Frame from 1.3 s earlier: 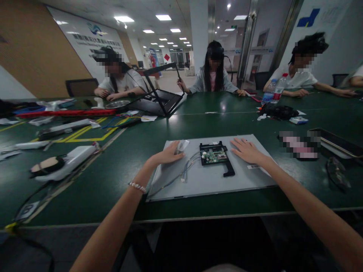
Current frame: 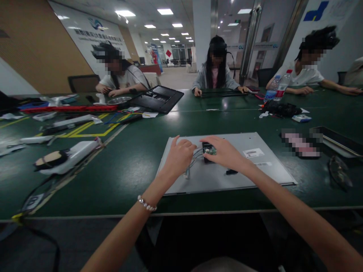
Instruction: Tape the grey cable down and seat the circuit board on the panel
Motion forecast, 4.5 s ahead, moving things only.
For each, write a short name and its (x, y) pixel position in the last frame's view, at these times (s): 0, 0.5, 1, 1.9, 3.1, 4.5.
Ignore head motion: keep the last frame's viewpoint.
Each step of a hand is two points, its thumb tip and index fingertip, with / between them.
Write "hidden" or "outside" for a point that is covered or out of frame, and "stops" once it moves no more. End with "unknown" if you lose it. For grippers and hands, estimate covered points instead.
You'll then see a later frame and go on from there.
grey metal display panel: (219, 163) (219, 163) (219, 163) (219, 163) (184, 160) (154, 157)
circuit board in black bracket: (211, 151) (211, 151) (211, 151) (211, 151) (180, 154) (155, 149)
grey cable: (191, 163) (188, 164) (194, 157) (194, 160) (98, 162) (98, 162)
long strip of grey tape: (187, 147) (189, 154) (192, 161) (198, 165) (158, 161) (158, 161)
left hand: (191, 151)/(197, 151) (185, 154)/(191, 152) (189, 167)/(195, 163) (197, 167)/(195, 163) (192, 167)/(194, 158) (168, 157)/(162, 146)
right hand: (206, 153)/(199, 142) (201, 155)/(196, 156) (200, 170)/(199, 172) (225, 176)/(216, 166) (213, 162)/(210, 149) (179, 158)/(182, 147)

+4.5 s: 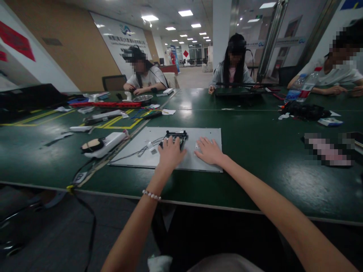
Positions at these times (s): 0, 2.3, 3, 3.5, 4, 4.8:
long strip of grey tape: (151, 148) hidden hidden hidden hidden (162, 120)

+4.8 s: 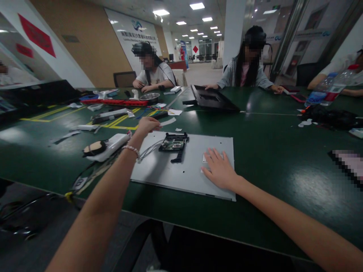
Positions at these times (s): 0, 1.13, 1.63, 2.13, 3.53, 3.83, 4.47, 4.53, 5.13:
grey metal display panel: (179, 160) (185, 165) (200, 165) (219, 169) (239, 175) stops
left hand: (160, 125)/(159, 125) (145, 137)/(146, 136) (158, 137)/(158, 133) (171, 139)/(172, 136) (193, 147)/(190, 139) (194, 146)/(192, 139) (192, 148)/(190, 142) (192, 148)/(190, 142) (199, 152)/(197, 143)
right hand: (202, 168)/(204, 154) (238, 146)/(239, 137) (261, 142)/(258, 137) (280, 142)/(274, 137) (280, 157)/(281, 149) (280, 156)/(282, 147) (279, 158)/(280, 148) (279, 158)/(281, 148) (275, 154)/(277, 141)

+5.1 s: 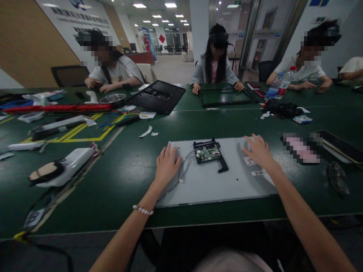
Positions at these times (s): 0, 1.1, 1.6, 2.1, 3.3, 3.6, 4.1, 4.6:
circuit board in black bracket: (207, 153) (219, 162) (223, 165) stops
long strip of grey tape: (146, 132) (146, 132) (146, 132) (146, 132) (153, 132) (154, 132) (155, 133) (170, 134)
left hand: (179, 157)/(176, 148) (183, 162)/(183, 153) (181, 161)/(182, 152) (160, 144)/(156, 135) (156, 133)/(154, 133) unknown
right hand: (244, 147)/(244, 137) (228, 172)/(220, 145) (231, 175)/(225, 150) (228, 175)/(223, 152) (227, 174)/(221, 153) (227, 173)/(222, 152) stops

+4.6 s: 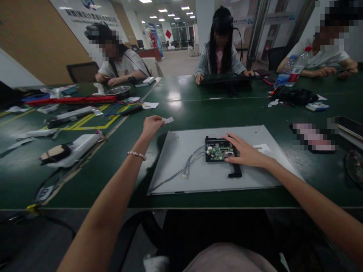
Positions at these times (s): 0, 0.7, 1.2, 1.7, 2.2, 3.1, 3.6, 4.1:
long strip of grey tape: (168, 120) (182, 142) (179, 143) (175, 144) stops
short piece of grey tape: (154, 122) (154, 122) (154, 122) (154, 122) (154, 122) (170, 134) (170, 138) (169, 140)
left hand: (165, 123)/(165, 122) (181, 140)/(180, 136) (204, 151)/(204, 133) (210, 165)/(213, 135) (206, 163)/(210, 135) (168, 136)/(173, 131) (163, 139)/(167, 135) (163, 141)/(166, 138)

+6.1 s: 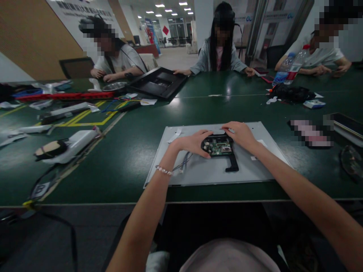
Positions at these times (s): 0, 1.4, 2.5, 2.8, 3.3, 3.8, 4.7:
grey cable: (183, 162) (183, 162) (183, 162) (183, 162) (183, 162) (196, 147) (185, 156)
long strip of grey tape: (174, 138) hidden (183, 135) (192, 153) (191, 154) (194, 153) (187, 144)
left hand: (209, 158)/(215, 134) (176, 129)/(181, 122) (182, 135)/(185, 135) (183, 145)/(188, 144) (185, 148)/(189, 146) (188, 152)/(194, 147) (187, 157)/(189, 149)
right hand: (225, 130)/(220, 130) (223, 134)/(218, 134) (219, 139)/(208, 135) (208, 156)/(195, 155) (204, 161)/(196, 162) (203, 165)/(194, 163) (197, 173)/(190, 163)

